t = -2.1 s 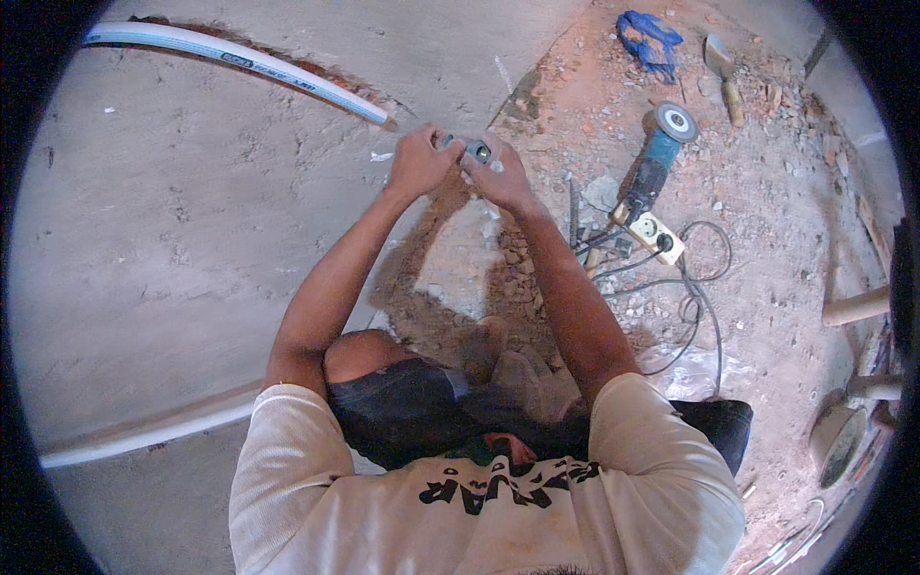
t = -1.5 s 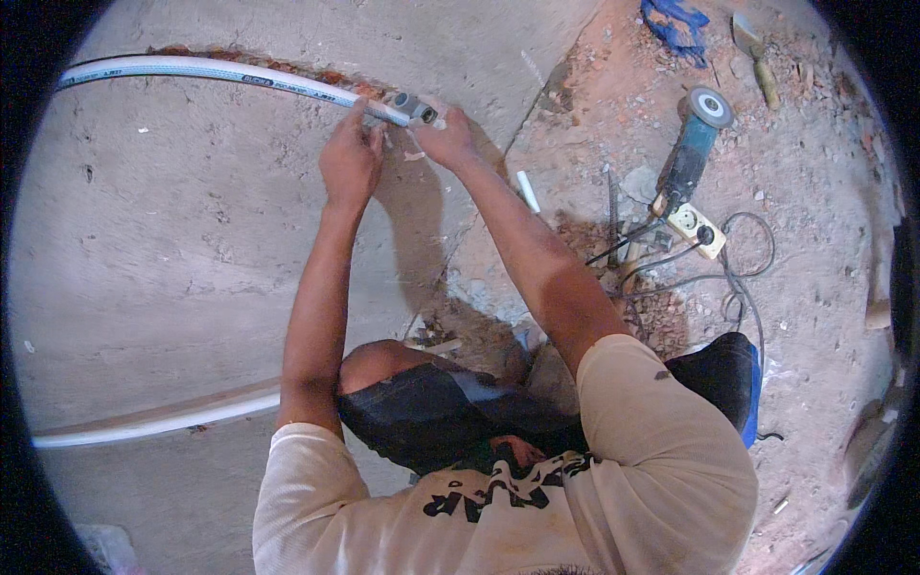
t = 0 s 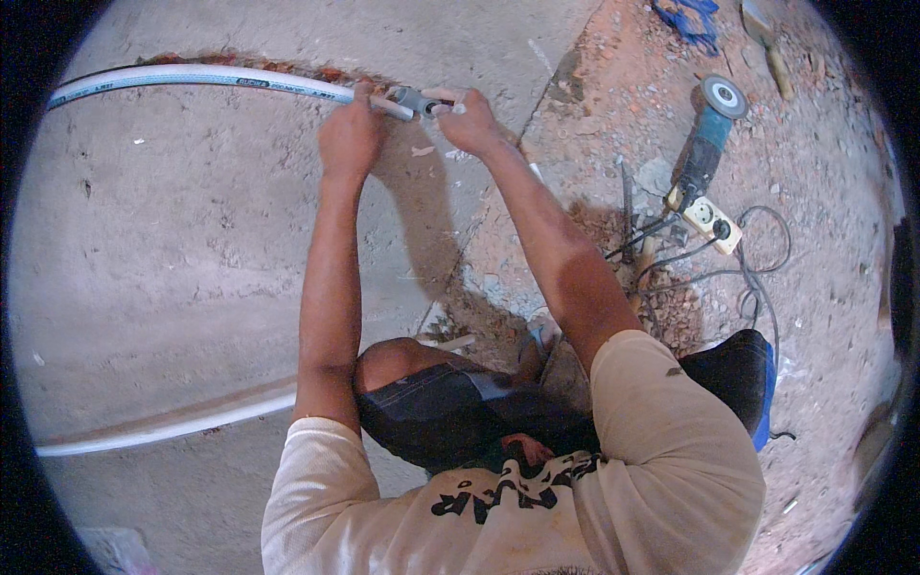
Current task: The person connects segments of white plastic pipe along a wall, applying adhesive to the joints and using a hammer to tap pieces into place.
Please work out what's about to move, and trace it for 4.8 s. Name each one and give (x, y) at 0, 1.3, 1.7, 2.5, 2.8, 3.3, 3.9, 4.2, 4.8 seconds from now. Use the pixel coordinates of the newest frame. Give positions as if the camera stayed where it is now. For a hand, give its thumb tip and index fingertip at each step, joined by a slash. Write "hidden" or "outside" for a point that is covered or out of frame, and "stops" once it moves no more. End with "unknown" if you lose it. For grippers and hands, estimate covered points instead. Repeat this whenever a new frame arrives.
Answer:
grey plastic pipe fitting: (414, 101) (406, 106) (404, 103) (408, 103) (421, 105) (553, 216) hidden hidden hidden
long white pipe with blue print: (234, 78) (240, 85) (243, 83) (246, 82) (251, 84) (346, 85) stops
short white pipe offcut: (536, 171) (536, 171) (536, 171) (536, 171) (536, 171) (536, 171) (559, 193) (582, 219) hidden
left hand: (374, 112)/(365, 87) (380, 119)/(369, 95) (382, 118)/(370, 96) (383, 119)/(371, 98) (383, 119)/(371, 93) (462, 131)/(451, 111) (553, 201)/(555, 188) (573, 230)/(574, 215) (600, 209)/(611, 194)
right hand: (441, 106)/(432, 95) (432, 112)/(418, 99) (432, 109)/(420, 97) (433, 110)/(424, 101) (440, 105)/(435, 97) (563, 205)/(573, 199) (643, 222)/(652, 219) (624, 229)/(632, 229) (600, 213)/(618, 208)

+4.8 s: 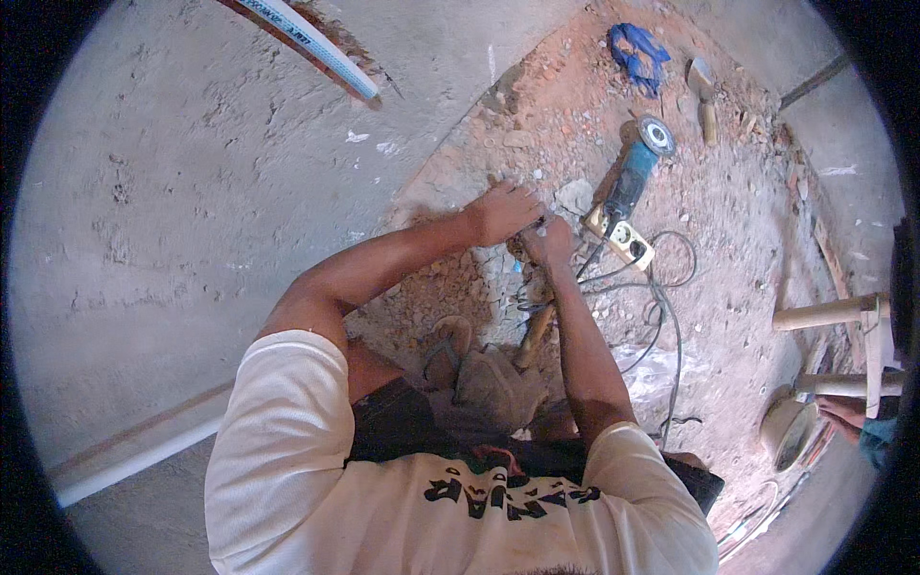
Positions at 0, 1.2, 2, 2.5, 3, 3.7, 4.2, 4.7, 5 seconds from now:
long white pipe with blue print: (302, 34) (302, 34) (302, 34) outside (204, 1) outside stops
ribbed steel chisel: (539, 224) (400, 58) (392, 42) (394, 65) (453, 96) (397, 28) (337, 15) (349, 26) (344, 22)
wooden-handled hammer: (539, 325) (554, 235) (554, 193) (455, 105) (538, 110) (478, 77) (604, 112) (775, 182) (714, 162)
left hand: (522, 221)/(536, 208) (382, 84)/(366, 64) (363, 68)/(351, 50) (366, 88)/(356, 65) (336, 101)/(333, 85) (387, 48)/(372, 27) (352, 30)/(332, 25) (363, 40)/(350, 29) (356, 40)/(340, 26)
right hand: (521, 225)/(537, 221) (555, 199)/(555, 182) (524, 152)/(537, 140) (419, 65)/(422, 58) (491, 61)/(513, 48) (417, 11)/outside (509, 11)/outside outside outside

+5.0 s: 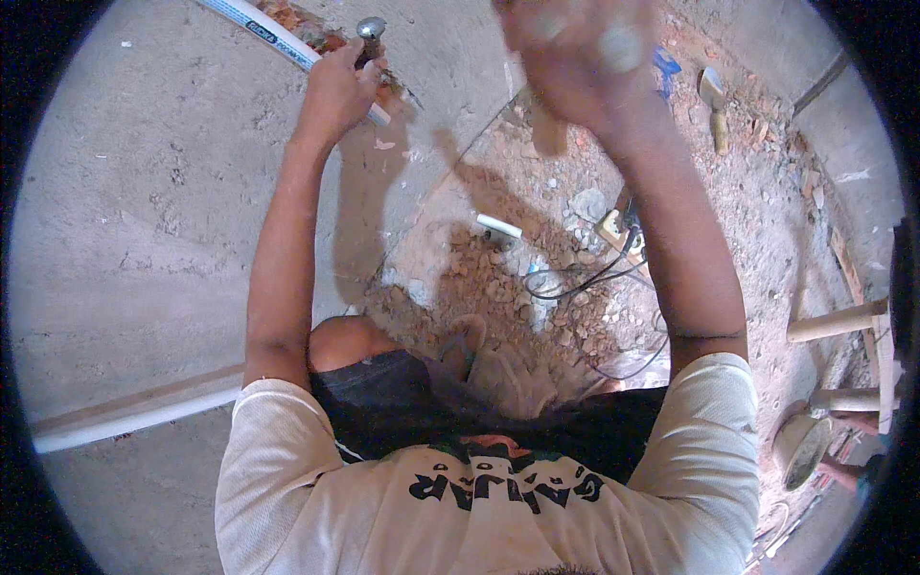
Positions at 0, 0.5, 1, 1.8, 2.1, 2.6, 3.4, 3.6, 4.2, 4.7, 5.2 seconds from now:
grey plastic pipe fitting: (497, 239) (497, 239) (497, 239) (497, 239) (497, 239) (497, 239) (495, 238) (486, 232) (414, 108) (404, 105) (397, 97)
long white pipe with blue print: (269, 33) (269, 33) (269, 33) (269, 33) (269, 33) (269, 33) (269, 33) (269, 33) (301, 65) (302, 49) (295, 38)
ribbed steel chisel: (368, 47) (373, 39) (379, 40) (369, 40) (372, 41) (397, 74) (444, 293) stops
wooden-handled hammer: (546, 115) (568, 125) (496, 37) (590, 71) (506, 37) (587, 139) (574, 228) stops
left hand: (380, 62)/(366, 50) (379, 57)/(364, 40) (384, 61)/(368, 46) (380, 57)/(357, 42) (384, 57)/(364, 40) (412, 83)/(403, 77) (440, 199)/(434, 185) (398, 121)/(380, 113) (375, 81)/(361, 92) (369, 82)/(351, 70) (368, 83)/(350, 69)
right hand: outside (424, 20)/(447, 6) (443, 23)/(454, 23) outside (439, 35)/(449, 38) (531, 82)/(544, 85) (505, 256)/(511, 234) (494, 245)/(506, 228) (421, 117)/(436, 99) (411, 121)/(425, 104) (406, 115)/(413, 97)

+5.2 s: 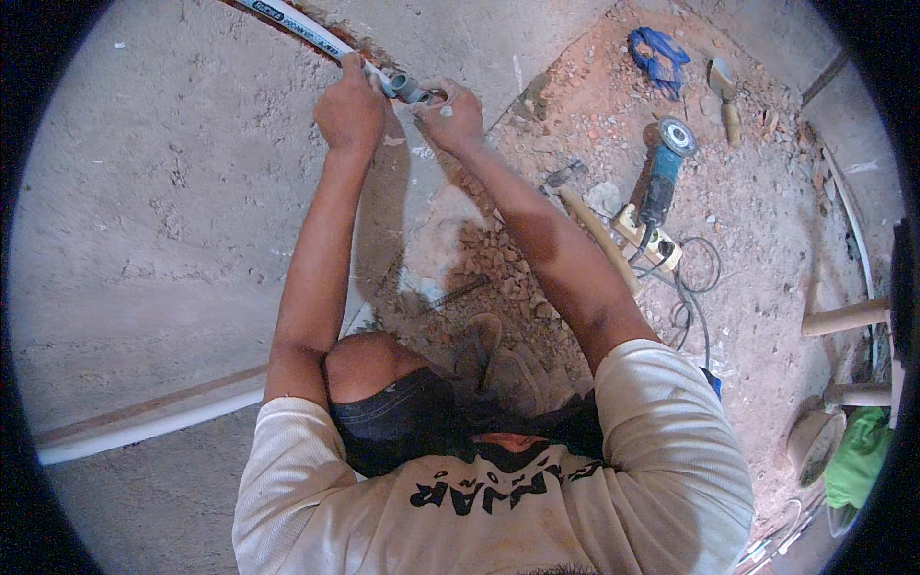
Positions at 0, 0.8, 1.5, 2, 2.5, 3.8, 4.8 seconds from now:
grey plastic pipe fitting: (407, 89) (431, 105) (418, 106) (424, 103) (401, 81) stops
long white pipe with blue print: (298, 24) (306, 17) (286, 8) (286, 7) (270, 9) stops
left hand: (375, 77)/(356, 63) (389, 87)/(376, 54) (384, 87)/(368, 54) (382, 76)/(347, 45) (368, 78)/(336, 52) (369, 92)/(369, 70) (377, 99)/(371, 74)
right hand: (416, 109)/(423, 90) (438, 120)/(448, 100) (421, 126)/(429, 108) (430, 120)/(440, 105) (406, 103)/(415, 82) (408, 101)/(404, 82) (404, 103)/(407, 86)

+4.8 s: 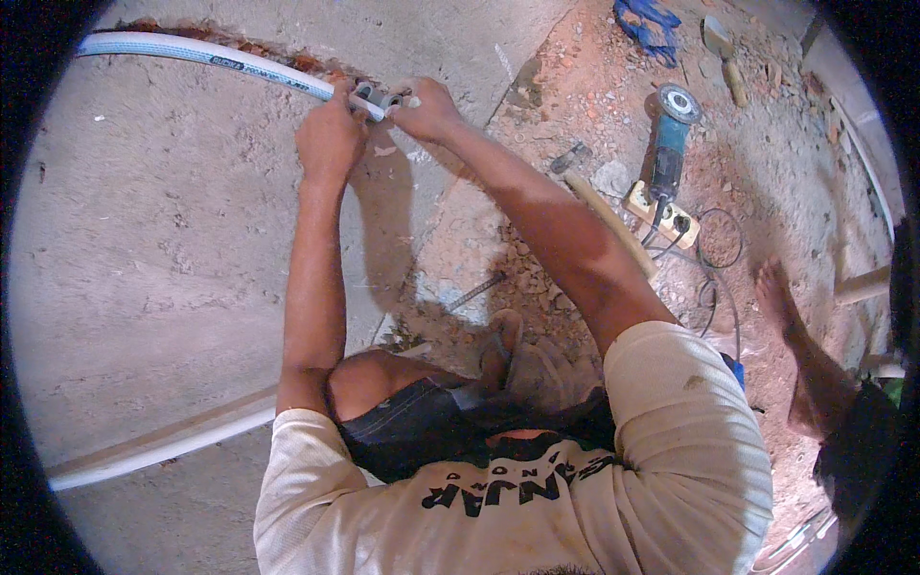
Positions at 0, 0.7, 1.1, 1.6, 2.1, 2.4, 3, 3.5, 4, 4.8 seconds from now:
grey plastic pipe fitting: (377, 95) (377, 95) (374, 94) (374, 94) (378, 93) (377, 95) (462, 130) (552, 236) stops
long white pipe with blue print: (229, 59) (228, 58) (228, 59) (227, 58) (229, 54) (230, 55) (259, 62) (272, 64) stops
blue angle grinder: (670, 141) (670, 141) (670, 141) (670, 141) (670, 141) (670, 141) (670, 141) (670, 141) (650, 168) (367, 208)
left hand: (360, 114)/(349, 90) (361, 114)/(350, 88) (360, 113)/(350, 88) (362, 115)/(351, 88) (362, 111)/(351, 83) (363, 113)/(353, 86) (370, 115)/(359, 78) (424, 137)/(416, 115) (500, 188)/(495, 175) (477, 242)/(505, 217)
right hand: (390, 112)/(390, 95) (394, 111)/(394, 99) (397, 109)/(398, 100) (390, 112)/(407, 95) (399, 107)/(401, 96) (392, 106)/(396, 95) (457, 141)/(473, 136) (603, 148)/(615, 147) (636, 154)/(637, 161) (465, 149)/(458, 160)

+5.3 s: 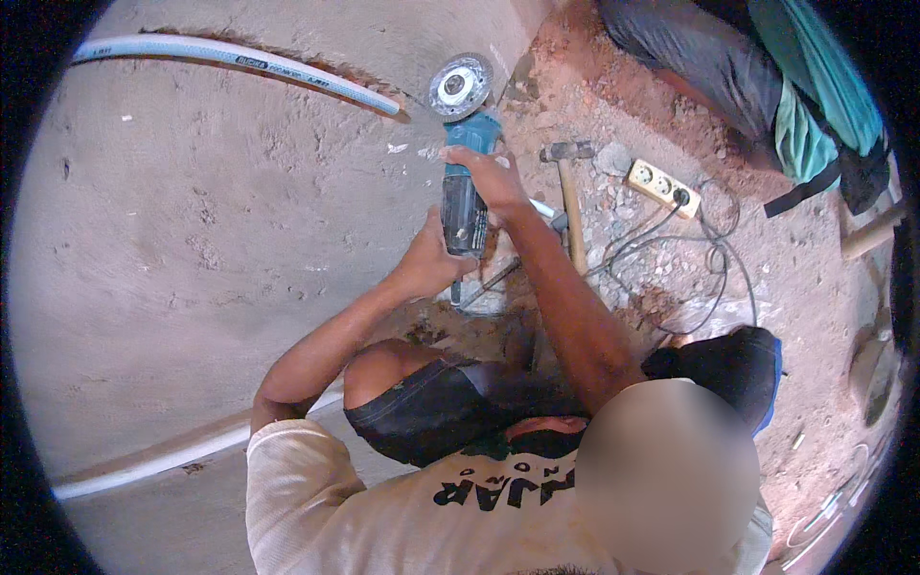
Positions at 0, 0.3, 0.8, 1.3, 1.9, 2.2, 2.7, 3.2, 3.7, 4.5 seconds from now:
long white pipe with blue print: (247, 60) (247, 60) (222, 59) (227, 60) (229, 56) (226, 60) (224, 63) (228, 57) (226, 63) (265, 70)
blue angle grinder: (466, 158) (487, 159) (469, 156) (455, 154) (456, 152) (453, 152) (440, 157) (447, 152) (449, 150) (554, 121)
left hand: (476, 264)/(461, 210) (462, 266)/(444, 221) (344, 105)/(342, 80) (347, 100)/(342, 78) (347, 97)/(346, 77) (347, 100)/(344, 78) (349, 100)/(346, 77) (349, 101)/(347, 77) (347, 102)/(342, 80) (503, 217)/(501, 192)
right hand: (447, 152)/(449, 160) (438, 165)/(446, 168) (411, 168)/(430, 167) (397, 171)/(415, 158) (404, 170)/(423, 160) (403, 171)/(418, 164) (394, 172)/(414, 164) (393, 167)/(426, 154) (393, 163)/(424, 154) (509, 121)/(505, 131)

